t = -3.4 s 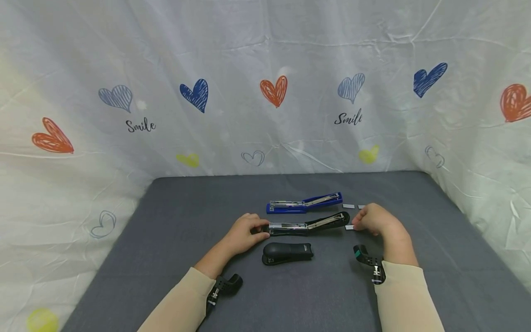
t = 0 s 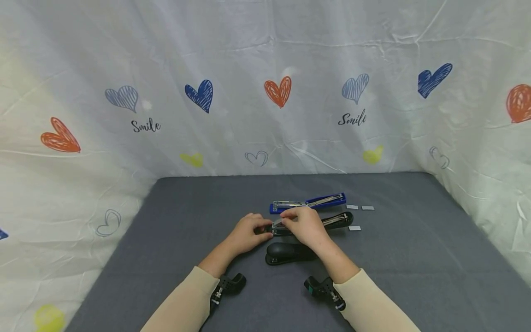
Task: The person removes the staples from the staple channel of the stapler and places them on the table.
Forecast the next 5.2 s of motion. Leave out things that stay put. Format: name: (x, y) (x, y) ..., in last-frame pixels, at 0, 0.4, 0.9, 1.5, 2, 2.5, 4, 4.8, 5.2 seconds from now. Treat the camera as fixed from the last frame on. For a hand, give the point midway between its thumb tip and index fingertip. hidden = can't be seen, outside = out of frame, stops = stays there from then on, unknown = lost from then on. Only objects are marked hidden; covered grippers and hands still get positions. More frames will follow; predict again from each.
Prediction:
silver staple strip: (278, 222) (287, 209) (309, 199) (341, 196) (361, 201) (371, 220) (370, 224) stops
right hand: (280, 219) (291, 207) (314, 198) (344, 196) (365, 201) (375, 220) (373, 222) (370, 220) (355, 204)

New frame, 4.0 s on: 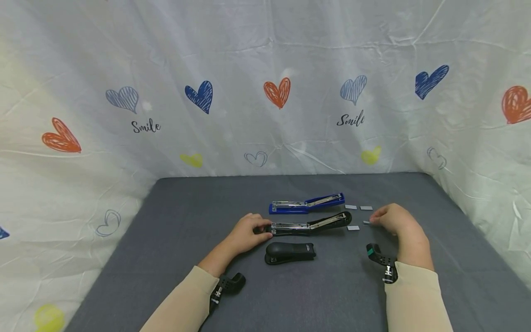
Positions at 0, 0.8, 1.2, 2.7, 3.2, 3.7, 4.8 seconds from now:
black stapler: (290, 253) (290, 253) (290, 253) (277, 256) (276, 253) (281, 249) (305, 254)
left hand: (271, 231) (271, 231) (271, 231) (262, 239) (270, 263) (271, 264) (273, 258)
right hand: (371, 222) (368, 219) (354, 204) (272, 253) (273, 254) (277, 249) (324, 236)

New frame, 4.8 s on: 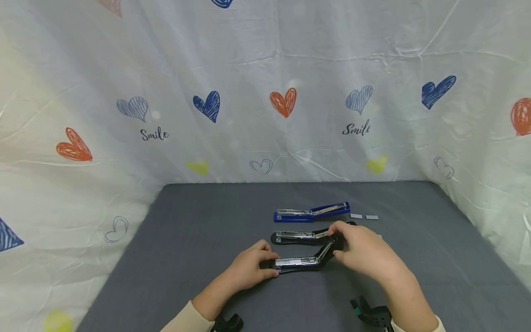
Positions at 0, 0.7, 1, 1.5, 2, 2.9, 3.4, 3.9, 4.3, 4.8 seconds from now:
silver staple strip: (295, 262) (295, 262) (295, 262) (295, 262) (295, 262) (293, 260) (293, 261) (292, 261) (293, 260) (308, 250)
right hand: (329, 246) (350, 257) (339, 248) (305, 256) (300, 264) (295, 262) (296, 262) (295, 262) (296, 260) (308, 251)

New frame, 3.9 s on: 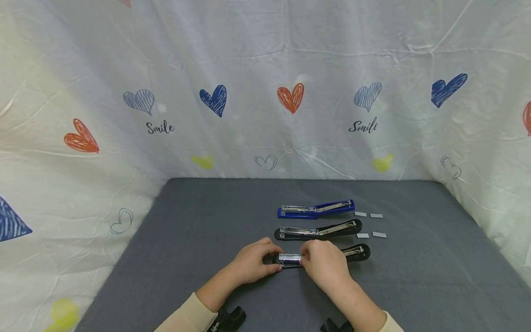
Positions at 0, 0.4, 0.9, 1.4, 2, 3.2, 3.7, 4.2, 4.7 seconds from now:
black stapler: (304, 262) (304, 262) (316, 261) (318, 260) (319, 259) (319, 259) (319, 259) (318, 261) (297, 261)
silver staple strip: (296, 257) (297, 256) (312, 247) (340, 243) (377, 245) (368, 261) stops
right hand: (299, 259) (300, 257) (312, 248) (340, 247) (379, 247) (371, 240) (346, 227) (306, 239) (292, 262)

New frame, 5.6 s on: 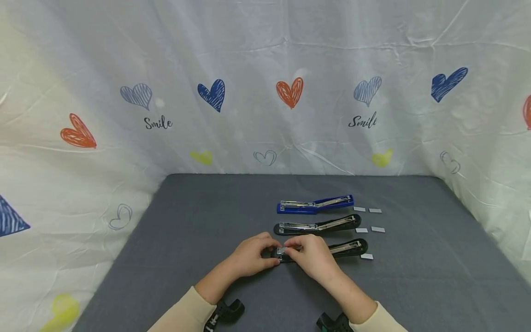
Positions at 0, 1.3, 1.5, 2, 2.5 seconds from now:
black stapler: (289, 257) (317, 254) stops
silver staple strip: (282, 251) (332, 225) (346, 226) (379, 237) (382, 252)
right hand: (282, 248) (336, 228) (350, 228) (381, 237) (387, 252)

